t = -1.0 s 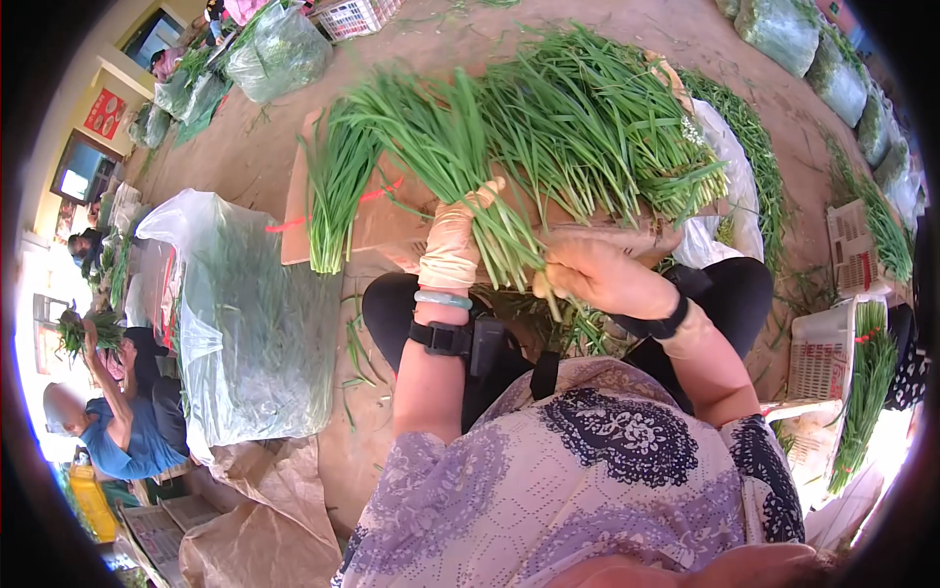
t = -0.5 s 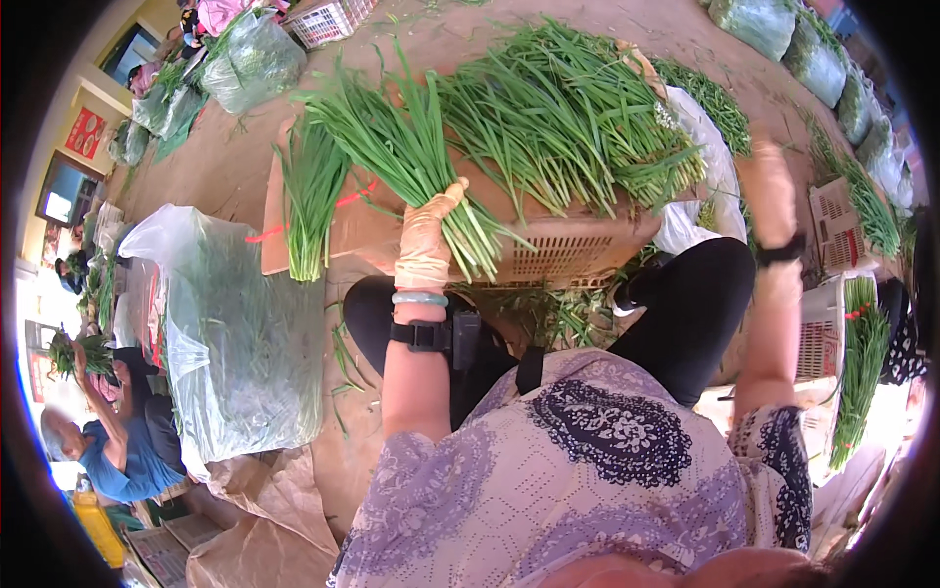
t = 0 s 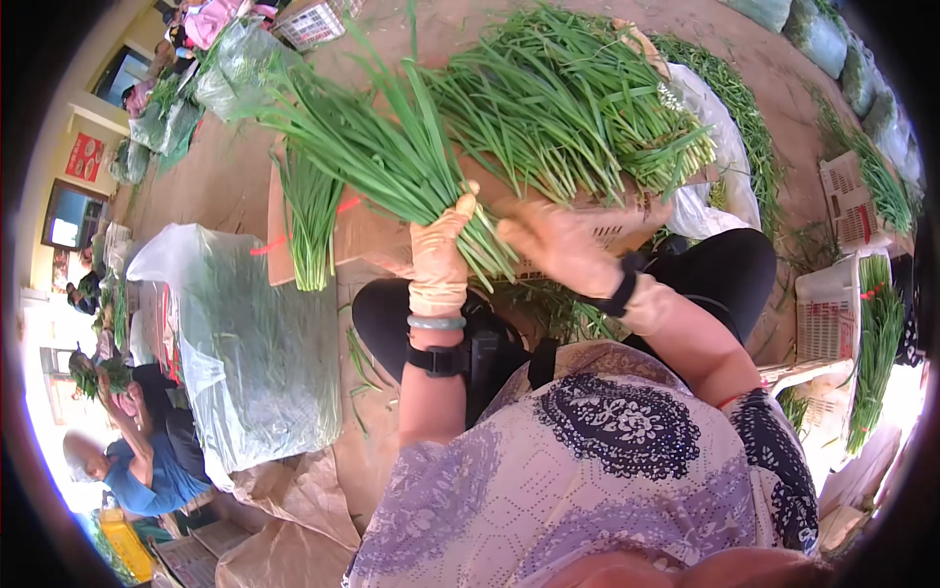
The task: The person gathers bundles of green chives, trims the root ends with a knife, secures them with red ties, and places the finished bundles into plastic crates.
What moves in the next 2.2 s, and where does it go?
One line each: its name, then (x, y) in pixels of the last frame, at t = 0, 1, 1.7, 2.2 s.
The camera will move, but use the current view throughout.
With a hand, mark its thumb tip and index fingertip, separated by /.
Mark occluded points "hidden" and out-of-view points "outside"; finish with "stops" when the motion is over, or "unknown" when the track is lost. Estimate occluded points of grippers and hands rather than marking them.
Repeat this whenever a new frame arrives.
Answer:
loose bunch of green chives: (404, 165) (367, 190) (551, 54) (244, 99)
left hand: (462, 200)/(439, 170) (395, 203)/(402, 174) (554, 48)/(583, 18) (339, 158)/(375, 89)
right hand: (514, 223)/(519, 209) (514, 162)/(528, 169) (612, 186)/(610, 194) (830, 207)/(842, 179)

